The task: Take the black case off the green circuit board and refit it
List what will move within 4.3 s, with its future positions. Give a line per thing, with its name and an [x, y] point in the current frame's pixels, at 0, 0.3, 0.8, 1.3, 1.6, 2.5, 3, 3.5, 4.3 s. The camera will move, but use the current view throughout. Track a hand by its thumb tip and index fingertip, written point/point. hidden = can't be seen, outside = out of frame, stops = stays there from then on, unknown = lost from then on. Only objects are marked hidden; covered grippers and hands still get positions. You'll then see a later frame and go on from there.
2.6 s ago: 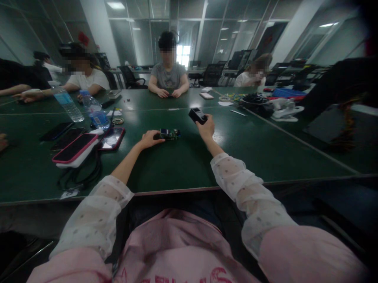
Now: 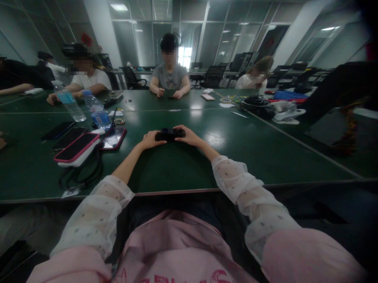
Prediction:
black plastic case: [170, 134] [170, 135] [171, 135] [170, 135] [171, 135] [174, 127] [195, 117] [199, 125] [199, 125]
right hand: [175, 140]/[174, 129] [175, 141]/[174, 129] [176, 142]/[174, 129] [175, 141]/[175, 129] [175, 140]/[175, 129] [177, 133]/[179, 122] [194, 122]/[201, 114] [196, 130]/[206, 123] [195, 128]/[205, 122]

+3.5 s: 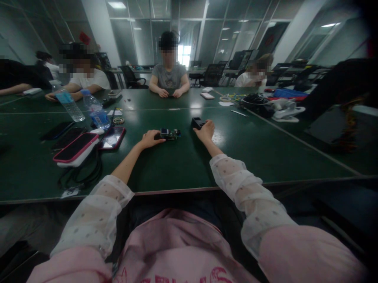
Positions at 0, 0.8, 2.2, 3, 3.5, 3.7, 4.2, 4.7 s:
black plastic case: [198, 124] [198, 123] [172, 129] [169, 134] stops
right hand: [195, 128]/[205, 122] [194, 127]/[204, 121] [175, 135]/[174, 123] [174, 141]/[172, 129] stops

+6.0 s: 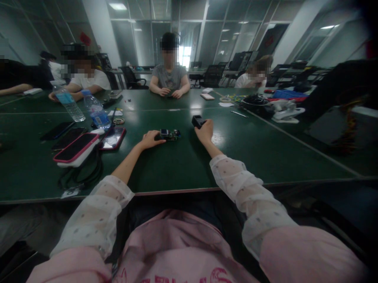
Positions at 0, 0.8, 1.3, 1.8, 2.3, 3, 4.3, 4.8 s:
black plastic case: [198, 122] [196, 124] [197, 124] [185, 120] [173, 128] [170, 134] stops
right hand: [197, 128]/[204, 121] [201, 119]/[202, 117] [196, 127]/[203, 119] [187, 124]/[191, 116] [179, 133]/[177, 123] [176, 139]/[172, 130] stops

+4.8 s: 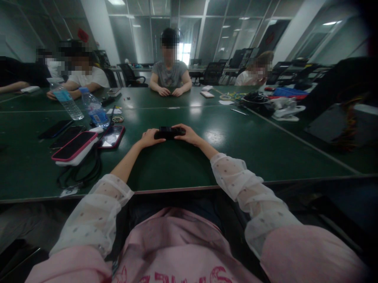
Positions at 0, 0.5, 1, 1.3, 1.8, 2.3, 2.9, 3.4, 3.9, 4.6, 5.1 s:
black plastic case: [169, 133] [169, 131] [172, 126] [176, 119] [193, 119] [193, 123] [193, 123] [193, 122] [178, 119] [172, 128] [170, 132]
right hand: [175, 138]/[173, 128] [175, 137]/[174, 126] [176, 133]/[176, 122] [179, 126]/[181, 116] [193, 124]/[197, 117] [189, 127]/[200, 120] [191, 129]/[200, 119] [195, 126]/[198, 120] [182, 124]/[184, 116] [176, 133]/[175, 125] [175, 137]/[174, 128]

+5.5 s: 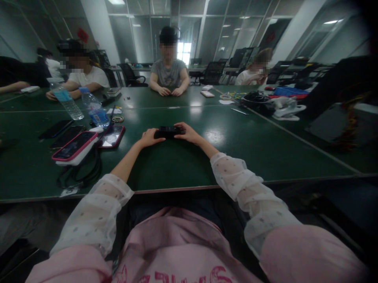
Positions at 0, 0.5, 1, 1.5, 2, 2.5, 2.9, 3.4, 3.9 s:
black plastic case: [169, 132] [170, 132] [169, 132] [171, 130] [173, 123] [196, 115] [197, 122] stops
right hand: [175, 138]/[174, 126] [175, 138]/[175, 127] [175, 138]/[175, 127] [175, 136]/[176, 126] [177, 129]/[179, 120] [194, 121]/[203, 116] [195, 125]/[205, 120] [201, 117]/[209, 111] [193, 124]/[205, 115]

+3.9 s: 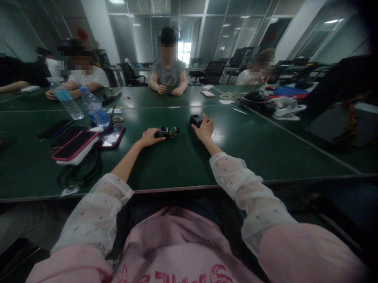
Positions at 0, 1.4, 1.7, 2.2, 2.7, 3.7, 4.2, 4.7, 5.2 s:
black plastic case: [196, 121] [171, 127] [169, 131] [169, 131] [169, 131] [170, 129] [172, 125] [194, 112] [197, 122]
right hand: [192, 124]/[205, 115] [176, 132]/[175, 121] [175, 136]/[173, 125] [174, 137]/[173, 127] [174, 138]/[174, 127] [174, 136]/[175, 125] [175, 132]/[177, 121] [192, 118]/[200, 114] [194, 128]/[204, 121]

